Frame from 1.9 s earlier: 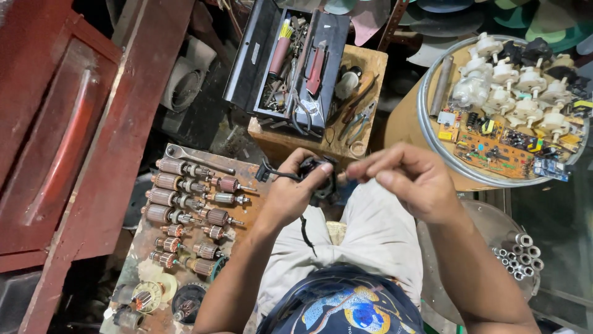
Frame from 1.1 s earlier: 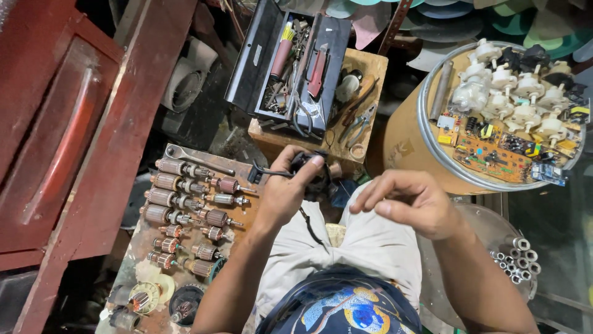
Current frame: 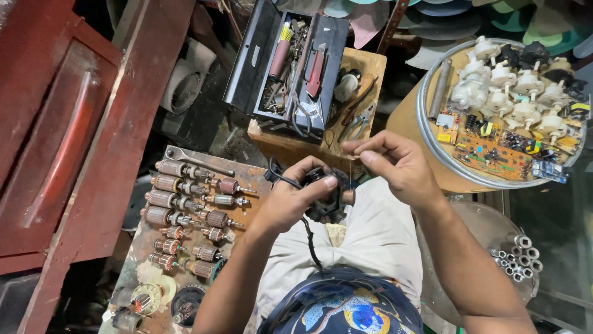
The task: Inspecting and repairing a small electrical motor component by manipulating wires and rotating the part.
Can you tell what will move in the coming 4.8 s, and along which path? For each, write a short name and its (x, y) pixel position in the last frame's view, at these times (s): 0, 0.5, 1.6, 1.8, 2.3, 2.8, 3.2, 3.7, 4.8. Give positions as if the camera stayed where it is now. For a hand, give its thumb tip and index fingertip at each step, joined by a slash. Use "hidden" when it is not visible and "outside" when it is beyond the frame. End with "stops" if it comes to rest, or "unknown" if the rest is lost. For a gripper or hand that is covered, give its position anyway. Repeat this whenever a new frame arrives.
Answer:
small black motor stator with copper coils and leads: (325, 193) (310, 180) (312, 171) (307, 175) (310, 171) (322, 184) (308, 179) (305, 170) (328, 193)
left hand: (335, 182)/(331, 176) (306, 157)/(309, 155) (321, 158)/(317, 156) (305, 154)/(306, 153) (315, 153)/(311, 152) (341, 179)/(331, 168) (304, 155)/(309, 153) (303, 148)/(303, 148) (342, 183)/(335, 176)
right hand: (366, 156)/(359, 153) (359, 186)/(352, 182) (374, 207)/(366, 205) (357, 196)/(349, 193) (366, 213)/(360, 211) (375, 164)/(367, 163) (362, 181)/(354, 178) (362, 207)/(355, 206) (377, 163)/(370, 162)

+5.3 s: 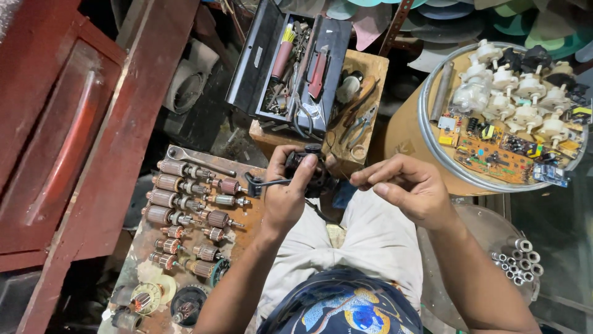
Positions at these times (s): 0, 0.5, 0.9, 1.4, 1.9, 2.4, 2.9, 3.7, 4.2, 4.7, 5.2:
small black motor stator with copper coils and leads: (307, 171) (304, 170) (305, 169) (306, 171) (310, 175) (319, 176) (328, 179) (318, 174) (328, 190) (308, 179) (323, 184)
left hand: (312, 156)/(307, 153) (309, 154)/(303, 151) (310, 156)/(304, 151) (313, 158)/(305, 152) (316, 162)/(309, 154) (333, 175)/(314, 163) (342, 182)/(323, 166) (327, 174)/(313, 162) (339, 181)/(333, 171) (300, 154)/(303, 156) (338, 177)/(329, 169)
right hand: (376, 190)/(373, 183) (366, 173)/(379, 166) (363, 184)/(372, 177) (364, 167)/(373, 158) (353, 182)/(342, 177) (350, 166)/(348, 163) (351, 167)/(349, 165) (351, 168)/(350, 164) (363, 154)/(360, 151) (357, 194)/(362, 197) (384, 149)/(378, 148)

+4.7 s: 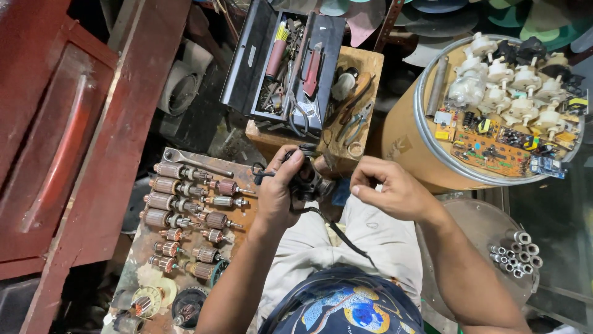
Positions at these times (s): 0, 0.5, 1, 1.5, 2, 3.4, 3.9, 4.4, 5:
small black motor stator with copper coils and leads: (304, 177) (319, 182) (316, 180) (323, 182) (325, 180) (308, 181) (317, 180) (277, 139) (299, 161)
left hand: (296, 153)/(298, 154) (334, 174)/(325, 167) (329, 179)/(319, 164) (333, 189)/(322, 170) (335, 188)/(322, 173) (299, 157)/(305, 157) (333, 174)/(324, 164) (277, 126)/(266, 122) (308, 150)/(300, 139)
right hand: (354, 191)/(359, 194) (379, 145)/(373, 145) (380, 151)/(374, 144) (353, 184)/(351, 184) (347, 171)/(344, 171) (360, 185)/(353, 186) (397, 153)/(387, 153) (369, 190)/(360, 163) (360, 176)/(360, 135)

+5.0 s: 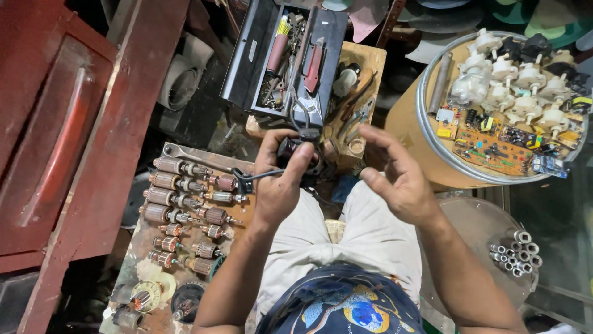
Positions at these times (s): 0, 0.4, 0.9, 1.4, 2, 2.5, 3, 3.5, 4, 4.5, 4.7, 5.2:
small black motor stator with copper coils and leads: (299, 157) (306, 172) (318, 178) (307, 184) (321, 189) (322, 190) (305, 176) (312, 174) (319, 187) (305, 174) (321, 187) (308, 168)
left hand: (309, 146)/(300, 135) (305, 156)/(301, 152) (334, 168)/(327, 160) (299, 158)/(308, 152) (320, 172)/(323, 164) (327, 173)/(326, 165) (296, 153)/(300, 151) (322, 163)/(314, 156) (325, 173)/(323, 164) (297, 152)/(298, 151) (331, 176)/(327, 167) (328, 159)/(317, 151)
right hand: (361, 172)/(361, 130) (346, 181)/(340, 167) (362, 160)/(354, 157) (361, 160)/(356, 159) (384, 165)/(352, 154) (359, 173)/(352, 177) (358, 188)/(358, 191) (380, 166)/(372, 179) (360, 144)/(352, 144) (360, 174)/(353, 176) (364, 144)/(357, 144) (377, 182)/(372, 178)

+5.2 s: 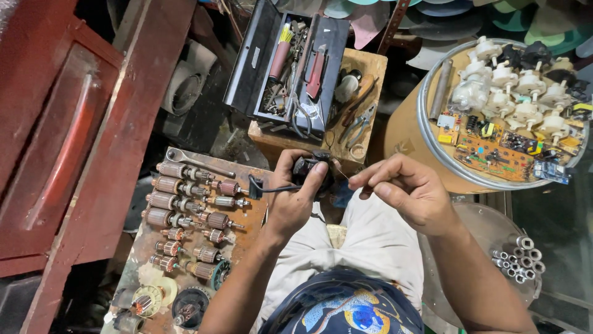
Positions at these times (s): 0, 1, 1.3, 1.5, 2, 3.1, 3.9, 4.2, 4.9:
small black motor stator with copper coils and leads: (311, 173) (316, 175) (321, 180) (314, 178) (323, 191) (305, 176) (303, 172) (321, 190) (320, 189)
left hand: (332, 165)/(321, 156) (329, 177)/(312, 161) (333, 188)/(315, 172) (327, 180)/(306, 167) (333, 181)/(329, 170) (314, 160)/(309, 161) (300, 151)/(300, 152) (330, 178)/(325, 171) (334, 181)/(327, 175)
right hand: (380, 188)/(374, 184) (345, 180)/(348, 163) (340, 171)/(339, 173) (341, 174)/(338, 171) (355, 148)/(353, 147) (361, 203)/(355, 203) (364, 195)/(357, 194) (359, 151)/(352, 149) (370, 155)/(363, 154)

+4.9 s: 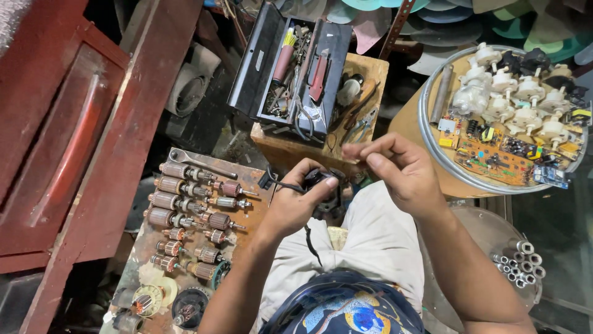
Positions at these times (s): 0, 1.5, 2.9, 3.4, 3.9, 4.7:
small black motor stator with copper coils and leads: (322, 189) (310, 180) (308, 179) (315, 182) (320, 189) (313, 184)
left hand: (336, 182)/(330, 176) (312, 161)/(309, 161) (307, 159)/(308, 158) (321, 167)/(317, 167) (331, 179)/(325, 175) (316, 164)/(314, 165)
right hand: (373, 156)/(365, 155) (366, 204)/(361, 202) (358, 206)/(350, 204) (367, 205)/(354, 196) (371, 181)/(363, 165) (364, 214)/(361, 210)

